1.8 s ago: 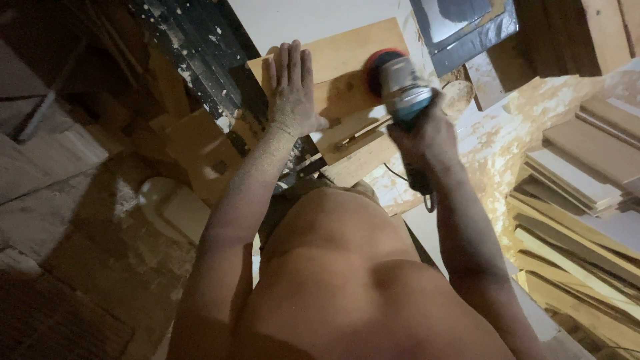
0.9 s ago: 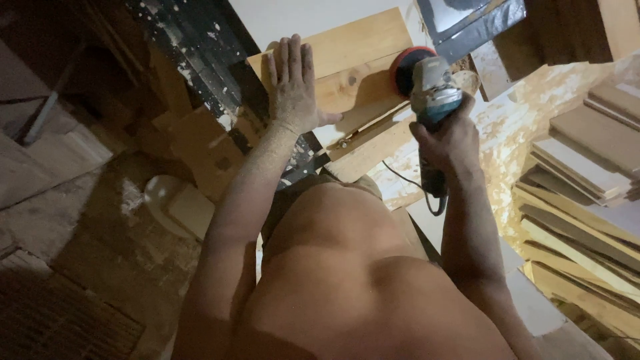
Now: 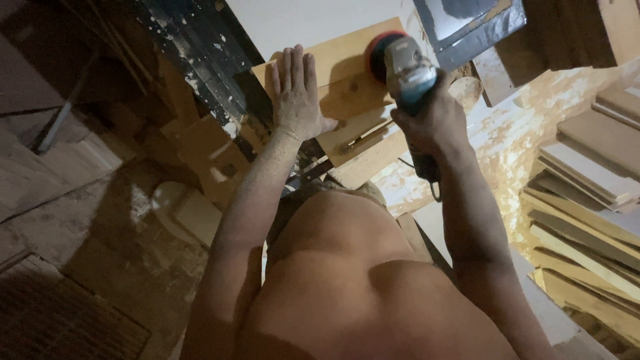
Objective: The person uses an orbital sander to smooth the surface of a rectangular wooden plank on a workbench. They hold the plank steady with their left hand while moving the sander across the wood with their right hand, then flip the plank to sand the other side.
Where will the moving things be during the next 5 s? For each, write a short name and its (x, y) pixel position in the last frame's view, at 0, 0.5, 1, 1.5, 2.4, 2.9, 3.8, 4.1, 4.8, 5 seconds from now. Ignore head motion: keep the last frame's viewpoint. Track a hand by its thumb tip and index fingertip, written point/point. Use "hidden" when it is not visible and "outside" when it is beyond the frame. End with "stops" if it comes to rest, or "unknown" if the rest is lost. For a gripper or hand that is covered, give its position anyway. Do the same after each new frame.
teal sander with red disc: (410, 88) (479, 150) (475, 201) (503, 210) (555, 223) (555, 214) (561, 210) (556, 201) (482, 212) (480, 213)
wide knotted wooden board pair: (340, 74) (338, 67) outside outside stops
orange-toned wooden plank: hidden hidden hidden hidden outside outside outside (523, 11) (319, 23) (323, 27)
grey-brown wooden plank: hidden hidden hidden hidden hidden hidden outside (493, 44) (342, 25) (362, 64)
left hand: (338, 122)/(309, 53) (342, 119)/(303, 46) outside (359, 34)/outside (595, 4)/outside (591, 20)/outside outside (490, 49)/(487, 10) (323, 62)/(318, 13) (352, 93)/(346, 47)
right hand: (398, 112)/(432, 76) (463, 157)/(501, 144) (459, 204)/(496, 202) (485, 209)/(518, 215) (556, 222)/(560, 225) (555, 215)/(561, 215) (559, 210)/(566, 207) (553, 204)/(561, 197) (469, 219)/(489, 208) (467, 222)/(489, 211)

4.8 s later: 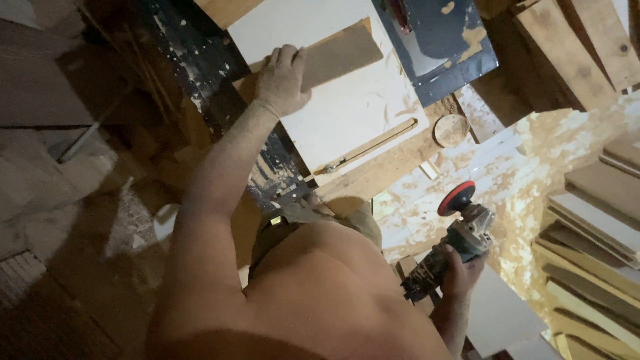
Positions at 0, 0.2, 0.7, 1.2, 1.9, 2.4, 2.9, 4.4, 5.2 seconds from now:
teal sander with red disc: (460, 240) (457, 240) (444, 192) (369, 119) (402, 104) (412, 115) (388, 119) (375, 95) (370, 91)
orange-toned wooden plank: (305, 57) (308, 60) (312, 65) (318, 73) (318, 77) (321, 75) (320, 74) (316, 79) (317, 81)
grey-brown wooden plank: (325, 60) (343, 93) (331, 94) (325, 110) (327, 108) (332, 105) (330, 103) (324, 108) (326, 110)
left hand: (309, 90)/(304, 49) (334, 119)/(328, 77) (309, 135)/(298, 66) (303, 110)/(292, 75) (296, 108)/(293, 75) (319, 137)/(292, 73) (317, 136)/(292, 72) (314, 129)/(285, 72) (302, 128)/(288, 71)
right hand: (446, 246)/(468, 237) (443, 248)/(466, 239) (427, 207)/(463, 184) (360, 141)/(385, 101) (390, 120)/(422, 91) (398, 129)/(433, 97) (378, 138)/(404, 106) (365, 116)/(393, 85) (353, 109)/(389, 69)

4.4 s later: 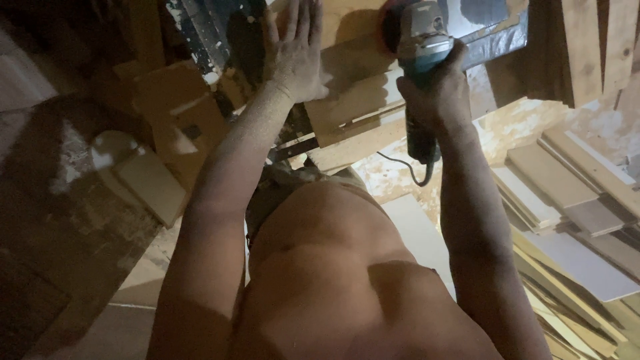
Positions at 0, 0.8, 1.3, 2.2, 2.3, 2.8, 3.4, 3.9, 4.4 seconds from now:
teal sander with red disc: (422, 60) (416, 54) (436, 45) (399, 24) (433, 14) (483, 21) (438, 61) (400, 66) (376, 93)
left hand: (333, 82)/(316, 0) (316, 76)/outside (329, 95)/outside (315, 56)/(317, 27) (317, 69)/outside (320, 86)/(321, 1) (324, 96)/(295, 10) (313, 89)/(293, 9) (305, 85)/(295, 10)
right hand: (405, 83)/(445, 52) (391, 71)/(446, 32) (415, 63)/(460, 37) (382, 47)/(419, 8) (406, 35)/(453, 4) (467, 36)/(513, 0) (420, 80)/(467, 47) (384, 89)/(408, 78) (362, 117)/(397, 80)

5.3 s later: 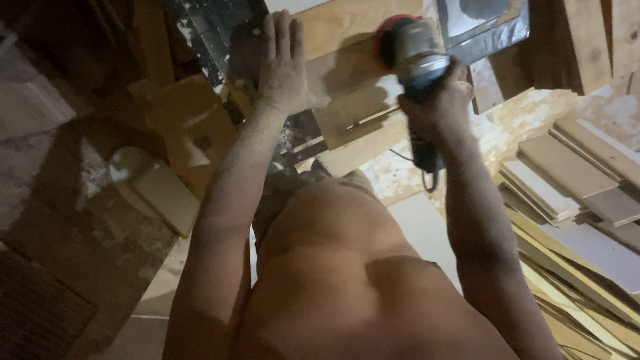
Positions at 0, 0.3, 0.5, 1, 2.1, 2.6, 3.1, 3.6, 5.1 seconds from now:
teal sander with red disc: (420, 78) (369, 84) (364, 81) (360, 49) (443, 21) (419, 73) (390, 80) (381, 106) (416, 94)
orange-toned wooden plank: (340, 24) (330, 24) (327, 22) (312, 30) (342, 25) (336, 26) (336, 24) (343, 29) (349, 25)
grey-brown wooden plank: (348, 66) (343, 65) (340, 64) (335, 70) (351, 67) (345, 68) (343, 70) (347, 69) (351, 68)
left hand: (329, 99)/(298, 21) (300, 79)/(292, 20) (296, 73)/(293, 20) (293, 59)/(304, 21) (322, 104)/(292, 21) (329, 99)/(295, 22) (311, 108)/(296, 26) (300, 93)/(294, 27) (326, 93)/(298, 25)
right hand: (406, 98)/(444, 67) (361, 110)/(389, 71) (356, 106)/(385, 68) (351, 77)/(381, 36) (420, 44)/(464, 8) (402, 93)/(440, 61) (379, 102)/(411, 66) (369, 127)/(400, 91) (398, 116)/(436, 84)

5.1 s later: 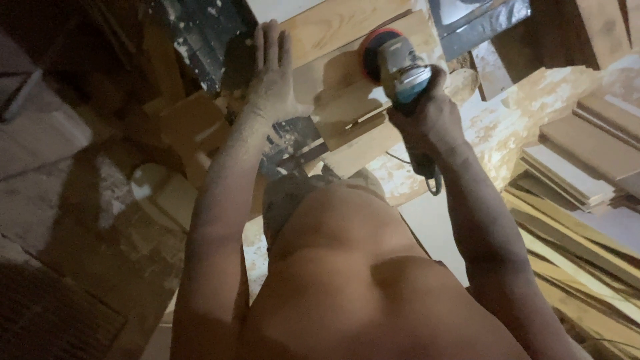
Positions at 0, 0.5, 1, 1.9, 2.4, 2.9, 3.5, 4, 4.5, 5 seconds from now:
teal sander with red disc: (408, 88) (399, 72) (382, 30) (474, 137) (483, 189) (473, 211) (455, 159) (404, 105) (436, 99) (436, 85)
orange-toned wooden plank: (335, 26) (330, 23) (322, 27) (335, 23) (303, 34) (304, 57) (358, 69) (346, 78) stops
grey-brown wooden plank: (342, 68) (340, 67) (335, 70) (365, 59) (344, 23) (342, 55) (352, 27) (339, 37) stops
left hand: (321, 95)/(285, 32) (315, 104)/(286, 32) (295, 91)/(280, 29) (371, 89)/(368, 2) (330, 5)/outside (275, 14)/(359, 8) (340, 100)/(329, 14) (332, 102)/(312, 26) (341, 104)/(312, 27) (338, 107)/(312, 28)
right hand: (392, 111)/(428, 75) (385, 96)/(419, 54) (365, 56)/(397, 15) (460, 147)/(502, 125) (469, 193)/(504, 186) (459, 218)/(491, 211) (437, 170)/(477, 149) (390, 125)/(425, 84) (420, 118)/(460, 81) (418, 104)/(455, 67)

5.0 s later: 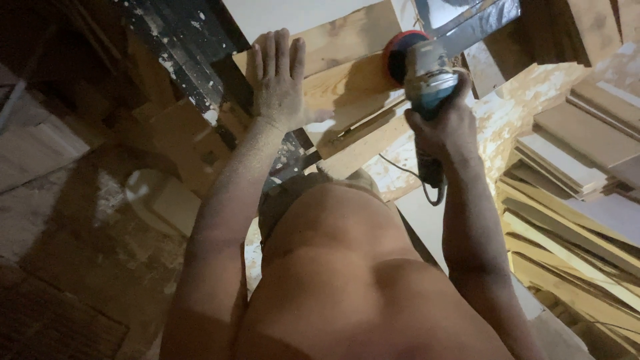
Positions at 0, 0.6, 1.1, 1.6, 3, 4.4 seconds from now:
teal sander with red disc: (428, 94) (404, 79) (420, 61) (407, 50) (411, 82) (395, 71)
left hand: (331, 115)/(300, 38) (326, 107)/(300, 38) (326, 113)/(299, 36) (317, 112)/(299, 38) (330, 112)/(299, 35) (315, 106)/(296, 36)
right hand: (411, 113)/(447, 75) (390, 99)/(425, 62) (398, 87)/(441, 47) (388, 71)/(433, 31) (396, 106)/(432, 65) (384, 97)/(416, 54)

